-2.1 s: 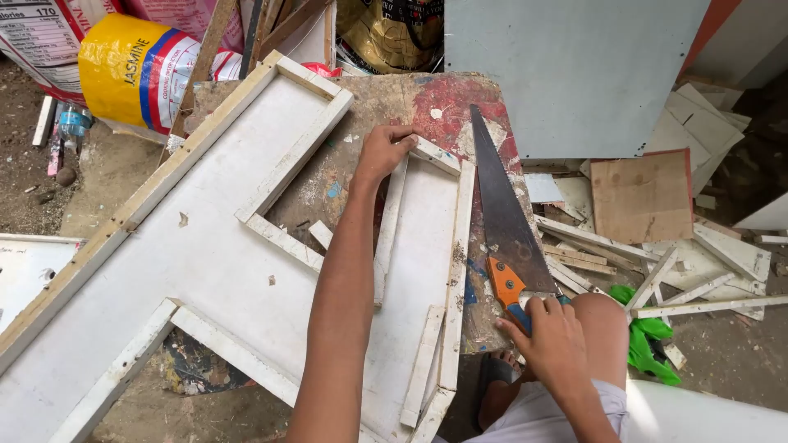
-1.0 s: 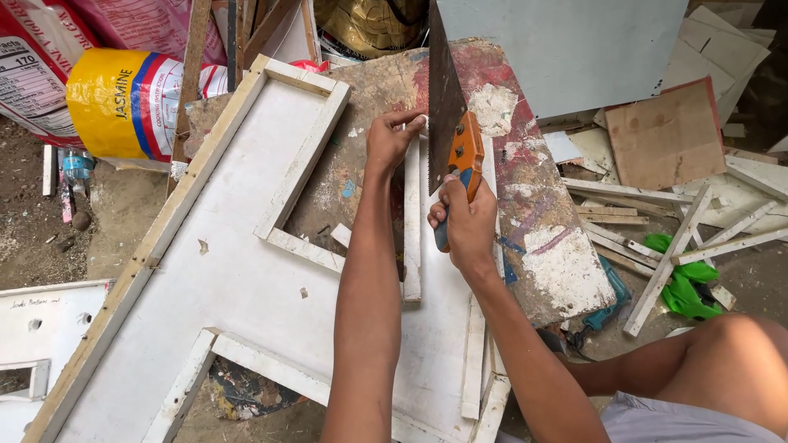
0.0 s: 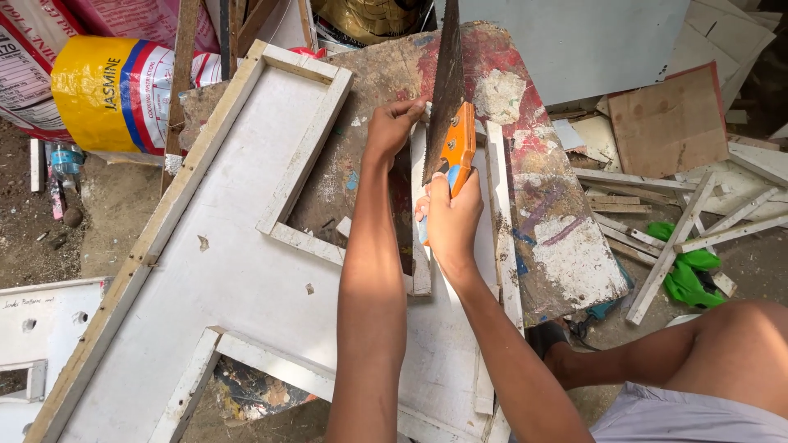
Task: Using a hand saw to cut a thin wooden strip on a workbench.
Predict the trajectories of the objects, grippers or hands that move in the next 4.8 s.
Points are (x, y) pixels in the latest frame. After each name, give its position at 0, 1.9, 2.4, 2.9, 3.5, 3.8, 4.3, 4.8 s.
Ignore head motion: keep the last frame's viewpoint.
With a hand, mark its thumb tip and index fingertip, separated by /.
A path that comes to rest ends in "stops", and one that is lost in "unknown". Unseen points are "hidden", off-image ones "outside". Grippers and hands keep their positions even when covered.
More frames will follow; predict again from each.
hand saw with orange handle: (448, 111) outside (754, 318) (701, 296) (696, 293) (677, 281) (668, 262) (666, 269)
short white wooden strip: (424, 113) (456, 121) (595, 225) (596, 231) (610, 244) (603, 236) (616, 238) (613, 239)
left hand: (430, 100)/(428, 95) (436, 110)/(436, 93) (609, 203)/(598, 212) (604, 195)/(586, 202) (604, 233)/(589, 235) (592, 213)/(585, 224) (597, 215)/(590, 224) (589, 216)/(583, 219)
right hand: (438, 177)/(441, 178) outside outside (729, 411)/(738, 420) (726, 404)/(735, 414) (711, 387)/(722, 398) (706, 367)/(716, 379) (704, 378)/(722, 393)

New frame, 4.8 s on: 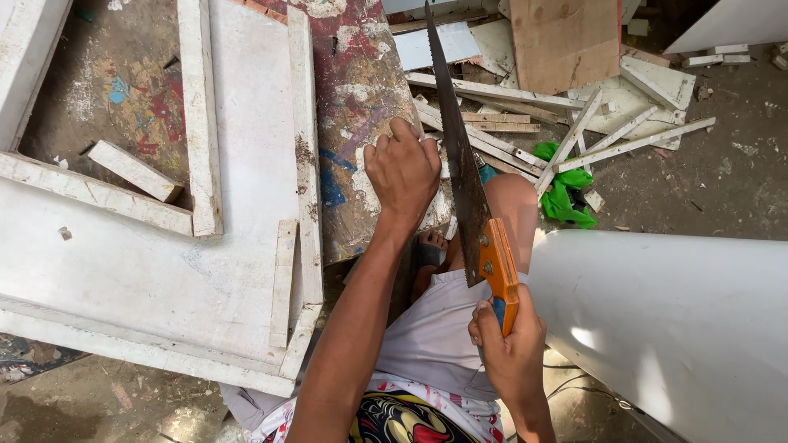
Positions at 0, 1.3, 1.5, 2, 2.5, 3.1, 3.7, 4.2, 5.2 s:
hand saw with orange handle: (472, 197) (477, 221) (486, 249) (498, 271) (494, 207) (459, 147) (455, 158) (475, 229) (450, 169)
right hand: (485, 303)/(495, 316) (493, 325)/(497, 336) (504, 354)/(515, 371) (520, 383)/(529, 387) (517, 329)/(517, 341) (474, 230)/(474, 241) (466, 241)/(464, 242) (491, 330)/(504, 344) (461, 241)/(461, 237)

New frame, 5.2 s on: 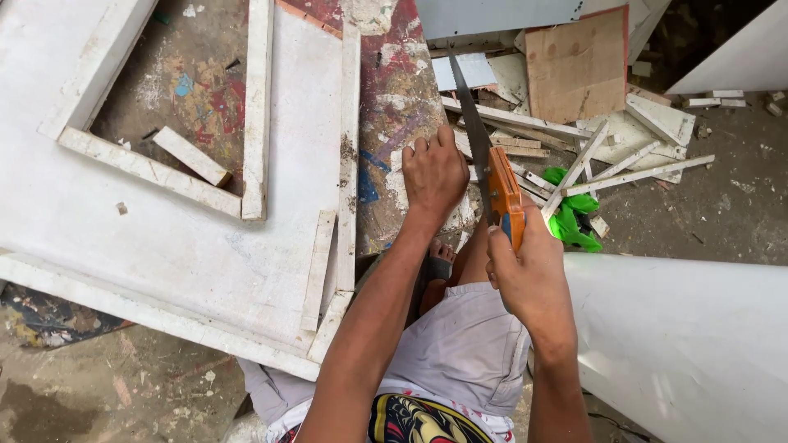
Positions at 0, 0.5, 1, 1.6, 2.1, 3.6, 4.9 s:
hand saw with orange handle: (486, 166) (525, 301) (480, 134) (502, 185) (521, 226) (489, 152) (505, 148)
right hand: (494, 231)/(493, 229) (525, 337)/(525, 342) (499, 178)/(503, 182) unknown

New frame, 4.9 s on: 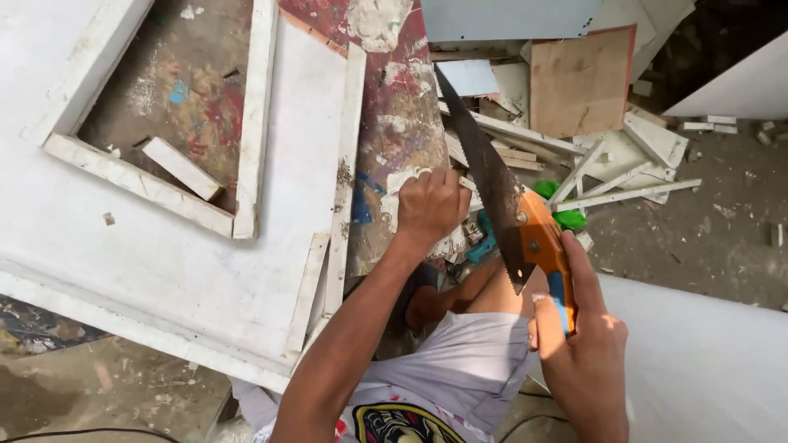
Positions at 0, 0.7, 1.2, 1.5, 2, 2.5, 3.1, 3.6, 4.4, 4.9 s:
hand saw with orange handle: (502, 203) (504, 229) (496, 223) (496, 226) (491, 241) (522, 300) (485, 202) (492, 188) (487, 212) (510, 274)
short white wooden strip: (473, 197) (461, 207) (460, 207) (462, 206) (460, 204) (465, 202) (470, 221) (467, 204) (455, 208) (458, 201)
left hand: (454, 182)/(445, 191) (445, 180)/(436, 182) (446, 177)/(435, 183) (453, 174)/(435, 181) (442, 169)/(437, 186) (446, 169)/(440, 186) (452, 179)/(448, 191) (457, 197)/(445, 182) (436, 216)/(441, 201) (421, 213)/(445, 197)
right hand: (544, 300)/(561, 231) (529, 320)/(545, 262) (524, 320)/(548, 263) (521, 320)/(544, 261) (508, 346)/(532, 287) (552, 406)/(574, 341) (503, 293)/(527, 234) (501, 281)/(527, 229) (498, 296)/(520, 242) (539, 369)/(558, 309)

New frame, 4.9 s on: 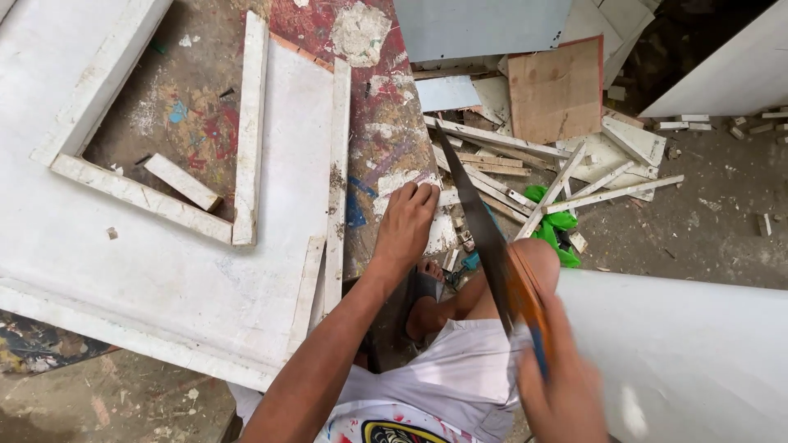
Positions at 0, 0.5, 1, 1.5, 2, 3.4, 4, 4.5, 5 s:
hand saw with orange handle: (497, 258) (510, 288) (483, 196) (486, 251) (508, 273) (477, 229) (487, 229) (484, 230) (478, 230)
short white wooden strip: (445, 197) (442, 199) (445, 192) (456, 225) (449, 229) (448, 203) (441, 166) (453, 197) (451, 202)
left hand: (410, 211)/(432, 194) (411, 211)/(429, 194) (428, 204)/(432, 195) (434, 232)/(447, 217) (435, 242)/(440, 223) (449, 190)/(430, 193) (440, 150)/(428, 177) (447, 174)/(441, 193) (442, 171)/(432, 183)
right hand: (532, 347)/(545, 287) (545, 391)/(560, 326) (522, 262)/(528, 201) (488, 350)/(498, 332) (514, 388)/(526, 366) (490, 315)/(492, 293) (498, 308)/(497, 301) (491, 315)/(487, 309) (488, 310)/(488, 310)

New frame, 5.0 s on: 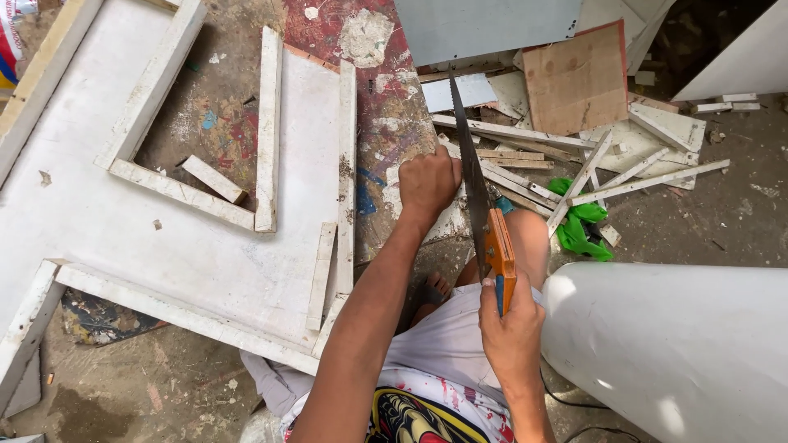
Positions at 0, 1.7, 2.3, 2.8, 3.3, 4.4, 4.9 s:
hand saw with orange handle: (480, 207) hidden (508, 280) (474, 176) (479, 179) (471, 144) (508, 266)
short white wooden strip: (461, 187) (461, 188) (462, 185) (466, 189) (464, 183) (454, 157) (456, 152)
left hand: (450, 157)/(441, 170) (445, 160)/(441, 185) (440, 161)/(442, 184) (454, 170)/(445, 177) (452, 168)/(445, 175) (441, 146)/(431, 152) (438, 136)/(436, 159)

